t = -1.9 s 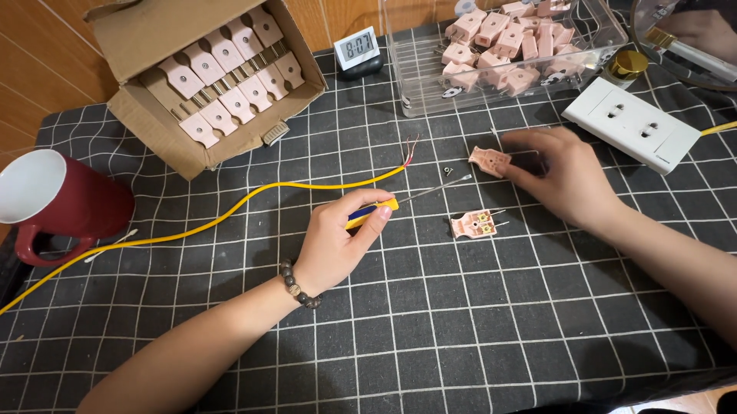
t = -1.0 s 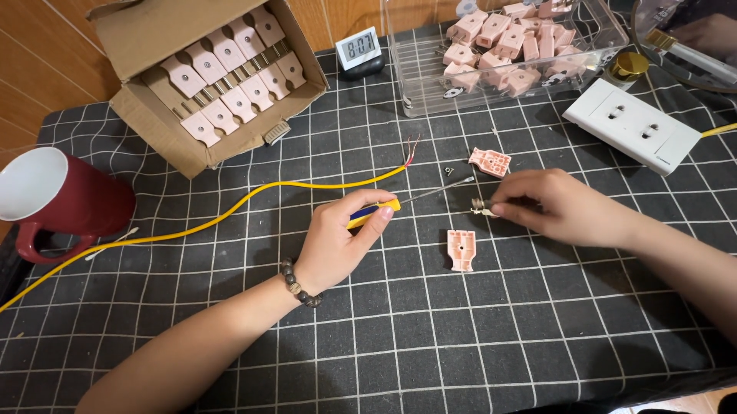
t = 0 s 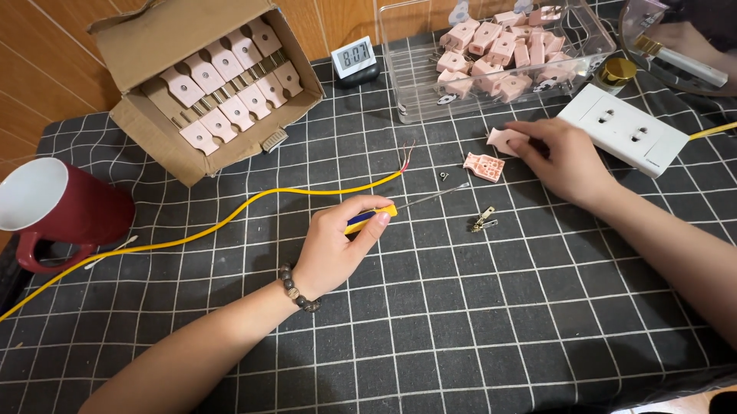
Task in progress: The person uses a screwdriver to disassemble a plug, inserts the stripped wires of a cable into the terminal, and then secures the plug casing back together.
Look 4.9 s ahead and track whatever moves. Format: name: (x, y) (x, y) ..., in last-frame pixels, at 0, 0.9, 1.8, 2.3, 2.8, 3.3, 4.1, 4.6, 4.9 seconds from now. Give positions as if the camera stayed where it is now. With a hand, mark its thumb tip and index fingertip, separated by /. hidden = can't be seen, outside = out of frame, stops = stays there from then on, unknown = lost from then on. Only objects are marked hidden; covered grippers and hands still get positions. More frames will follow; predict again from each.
yellow and blue screwdriver: (387, 212) (388, 216) (390, 219) (398, 233) (403, 236) (402, 234) (399, 232) stops
pink plug casing half with ribbed interior: (485, 167) (509, 139) stops
left hand: (385, 218)/(391, 206) (388, 221)/(393, 209) (389, 224)/(395, 212) (401, 243)/(403, 226) (400, 245)/(407, 228) (399, 245)/(406, 226) (393, 244)/(401, 224) (398, 237)/(411, 219) (394, 236)/(404, 215)
right hand: (514, 142)/(508, 122) (509, 153)/(517, 127) (491, 222)/(485, 214) (496, 209)/(486, 207) (496, 217)/(489, 215) stops

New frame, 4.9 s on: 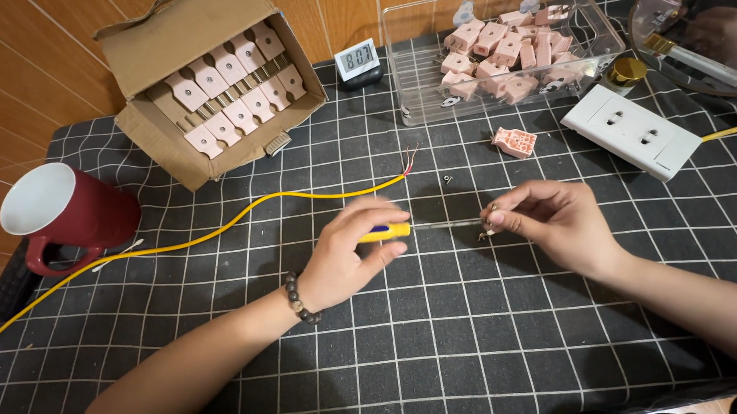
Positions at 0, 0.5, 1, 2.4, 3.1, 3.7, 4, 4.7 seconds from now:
metal plug prong with screw terminal: (491, 216) (491, 214) (491, 214) (477, 193) stops
metal plug prong with screw terminal: (486, 235) (486, 235) (486, 235) (482, 234) (491, 221) (485, 220) stops
left hand: (395, 239)/(405, 218) (394, 234)/(402, 212) (401, 241)/(406, 221) (386, 223)/(398, 223) (401, 243)/(408, 230) (394, 241)/(404, 223) (388, 231)/(404, 221) (396, 235)/(404, 217)
right hand: (496, 220)/(494, 212) (496, 221)/(494, 214) (497, 218)/(493, 209) (494, 243)/(487, 234) (499, 227)/(483, 219) (492, 226)/(485, 214) (494, 224)/(486, 212) (494, 219)/(486, 209)

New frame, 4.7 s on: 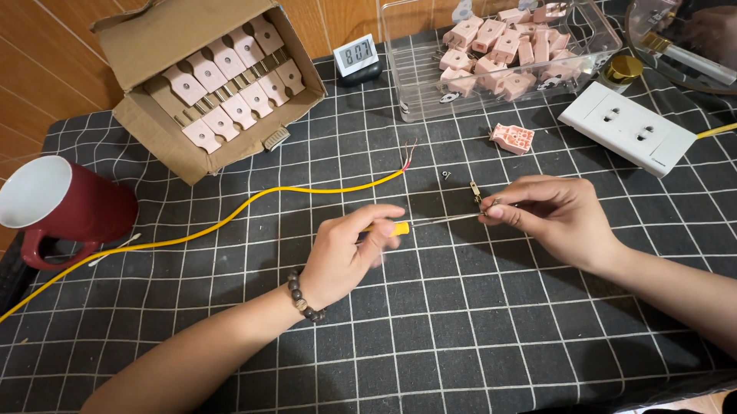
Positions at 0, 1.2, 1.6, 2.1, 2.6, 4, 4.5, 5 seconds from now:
yellow and blue screwdriver: (400, 229) (410, 242) (420, 267) (420, 266) (420, 266) (420, 266) (420, 266) (428, 269)
yellow cable with stripped wires: (227, 220) (227, 220) (227, 220) (230, 229) (241, 262) (251, 256) (253, 261) (255, 263)
metal plug prong with screw terminal: (484, 213) (496, 191) (493, 190) (491, 193) (489, 197) (478, 230) (482, 218) (483, 204)
left hand: (395, 233)/(403, 214) (410, 255)/(413, 238) (427, 274)/(422, 261) (366, 213)/(377, 202) (386, 226)/(400, 213) (403, 257)/(417, 253) (410, 260)/(422, 248) (419, 271)/(418, 254)
right hand: (492, 217)/(484, 207) (501, 193)/(491, 185) (499, 190)/(489, 183) (492, 189)/(483, 180) (493, 195)/(482, 188) (482, 229)/(469, 222) (480, 216)/(471, 213) (481, 202)/(473, 199)

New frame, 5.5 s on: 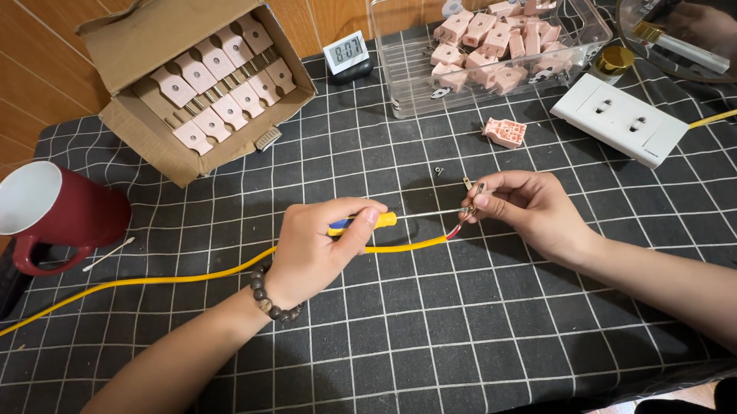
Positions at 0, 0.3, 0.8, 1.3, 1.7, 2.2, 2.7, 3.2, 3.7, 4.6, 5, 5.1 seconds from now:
yellow and blue screwdriver: (386, 220) (389, 222) (398, 225) (395, 231) (391, 232) (381, 202) (348, 202) stops
metal plug prong with screw terminal: (474, 201) (473, 202) (473, 206) (472, 210) (471, 213) (473, 205) (477, 196) (455, 185) (458, 193) (456, 188) stops
left hand: (375, 212)/(385, 212) (380, 216)/(390, 212) (384, 240)/(402, 232) (388, 241)/(405, 225) (391, 243)/(397, 221) (377, 211)/(387, 196) (404, 249)/(408, 245) (399, 243)/(411, 238) stops
right hand: (473, 199)/(466, 197) (472, 202)/(466, 199) (472, 204)/(469, 203) (471, 208)/(467, 208) (468, 209)/(462, 205) (472, 203)/(464, 200) (480, 194)/(469, 187) (474, 208)/(463, 197) (471, 218)/(461, 218) (477, 197)/(472, 189) (473, 208)/(469, 201) (479, 207)/(471, 201)

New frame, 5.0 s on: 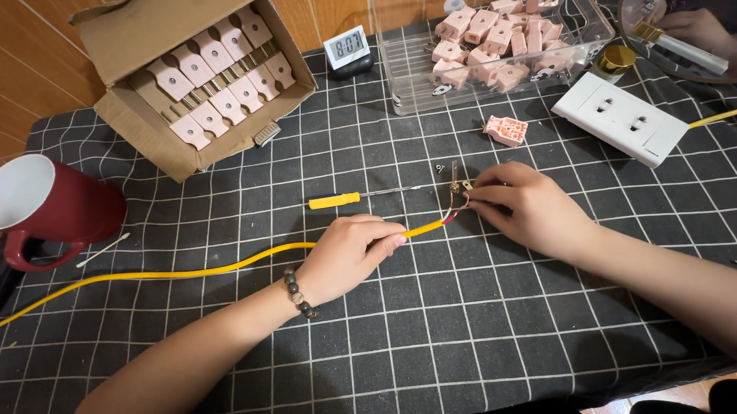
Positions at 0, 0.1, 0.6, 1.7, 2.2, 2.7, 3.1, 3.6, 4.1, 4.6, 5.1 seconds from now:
yellow and blue screwdriver: (349, 198) (349, 198) (349, 198) (349, 198) (349, 198) (349, 196) (359, 173) (388, 225) (393, 222) (393, 229) (396, 223)
metal plug prong with screw terminal: (468, 187) (466, 194) (474, 196) (468, 209) (476, 200) (478, 201) (476, 203) (474, 208) (473, 209) (474, 206) (474, 202)
left hand: (399, 236)/(411, 231) (399, 236)/(411, 231) (399, 236)/(411, 231) (401, 241)/(414, 236) (394, 233)/(403, 230) (367, 211)/(368, 195) (343, 183)/(362, 167) (385, 224)/(389, 221) (389, 235)/(401, 222) (390, 234)/(395, 224) (398, 240)/(406, 228)

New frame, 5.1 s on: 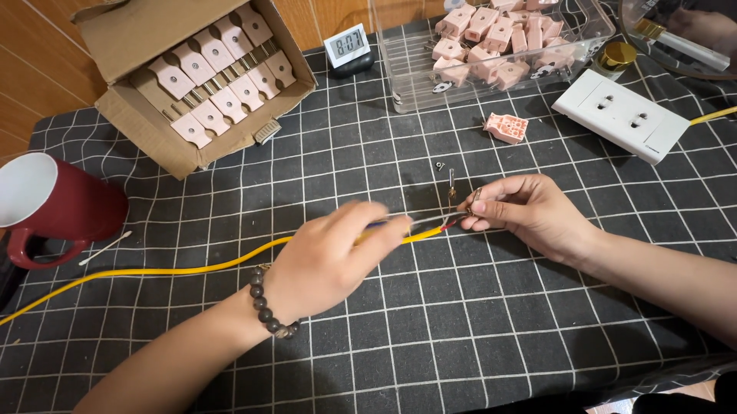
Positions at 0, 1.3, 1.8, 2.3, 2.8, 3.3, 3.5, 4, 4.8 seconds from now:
yellow and blue screwdriver: (394, 225) (398, 232) (349, 174) (341, 194) stops
yellow cable with stripped wires: (242, 260) (241, 261) (238, 262) (242, 274) (248, 287) (242, 279) (242, 278) (248, 271) (246, 271)
pink plug casing half with ribbed interior: (507, 127) (507, 127) (507, 127) (507, 127) (507, 127) (508, 140) (507, 137) (443, 230) (454, 203)
metal plug prong with screw terminal: (473, 204) (472, 205) (473, 204) (476, 211) (446, 158) (432, 153) (431, 155) (458, 169) (450, 160)
metal plug prong with screw terminal: (451, 186) (451, 186) (451, 186) (457, 192) (437, 156) (419, 150) (417, 152) (441, 162) (433, 154)
left hand: (397, 242)/(405, 230) (396, 248)/(409, 230) (346, 179)/(354, 166) (412, 258)/(418, 252) (415, 234)/(420, 232) (414, 228)/(418, 227) (412, 227)/(417, 230) (409, 228)/(424, 211) (408, 232)/(424, 209)
right hand: (473, 208)/(469, 205) (472, 208)/(465, 206) (472, 207)/(464, 207) (487, 219)/(473, 193) (684, 365)/(663, 340) (508, 160)/(527, 106) (511, 157)/(518, 127) (460, 242)/(447, 216) (436, 229)/(433, 208)

